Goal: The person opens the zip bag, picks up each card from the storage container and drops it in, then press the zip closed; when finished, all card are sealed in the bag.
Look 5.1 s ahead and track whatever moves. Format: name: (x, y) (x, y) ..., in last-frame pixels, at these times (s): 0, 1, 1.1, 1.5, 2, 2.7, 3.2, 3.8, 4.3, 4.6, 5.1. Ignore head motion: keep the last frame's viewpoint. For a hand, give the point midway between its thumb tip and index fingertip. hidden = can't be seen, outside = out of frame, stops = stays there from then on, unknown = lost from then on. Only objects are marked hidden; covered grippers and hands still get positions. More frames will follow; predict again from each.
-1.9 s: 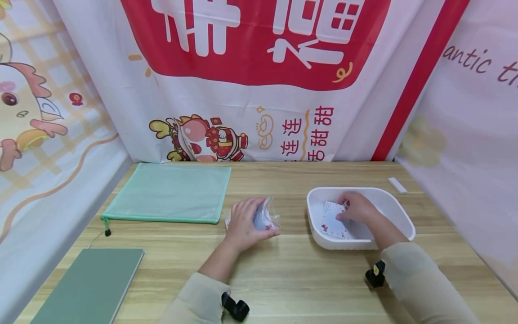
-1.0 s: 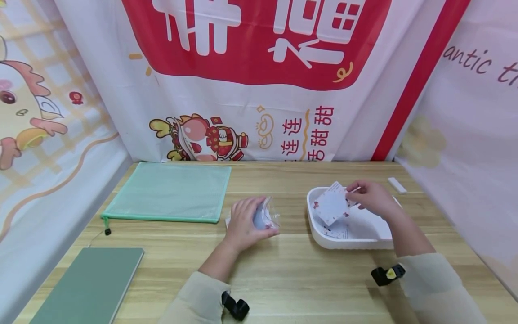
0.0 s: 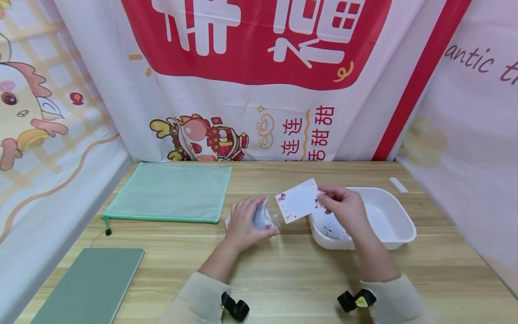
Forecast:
white card with red decorations: (298, 201) (287, 206) (284, 208) (278, 211) (278, 211) (265, 216) (261, 218) hidden hidden hidden hidden
white card with red decorations: (331, 226) (331, 226) (331, 226) (331, 226) (331, 226) (331, 226) (331, 226) (331, 226) (332, 223) (334, 221) (336, 200)
right hand: (315, 191) (300, 197) (297, 199) (292, 203) (293, 206) (271, 215) (273, 212) (326, 200) (334, 216) (337, 211) (347, 192)

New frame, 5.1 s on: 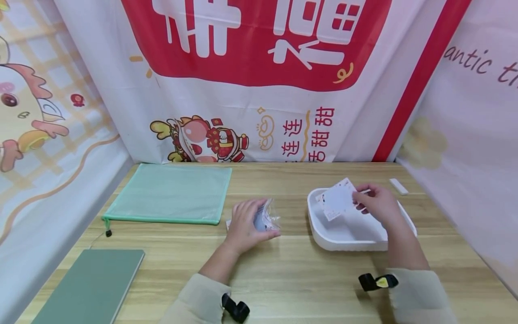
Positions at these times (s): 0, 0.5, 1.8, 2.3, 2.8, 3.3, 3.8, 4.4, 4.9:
small clear zip bag: (262, 218) (262, 218) (262, 218) (262, 218) (263, 217) (262, 218) (261, 216) (269, 222) (279, 225)
white card with red decorations: (338, 200) (304, 192) (279, 212) (277, 213) (268, 217) (262, 219) (260, 219) (270, 231) (283, 233)
left hand: (269, 215) (270, 215) (270, 215) (270, 215) (270, 215) (269, 215) (267, 212) (257, 197) (260, 203)
right hand: (347, 192) (320, 189) (290, 208) (287, 213) (274, 218) (269, 220) (269, 225) (283, 204) (286, 200)

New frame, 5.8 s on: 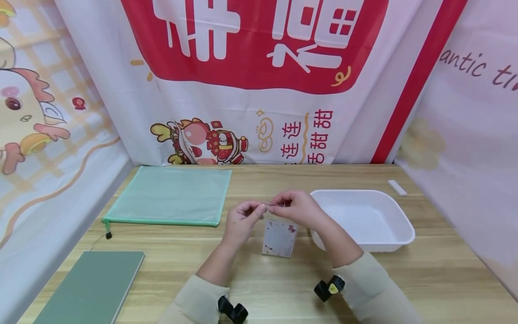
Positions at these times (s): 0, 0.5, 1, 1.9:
small clear zip bag: (278, 231) (279, 233) (277, 232) (265, 227)
white card with red decorations: (279, 238) (280, 240) (278, 240) (268, 235)
left hand: (261, 206) (262, 208) (258, 207) (248, 201)
right hand: (265, 208) (266, 210) (279, 210) (276, 201)

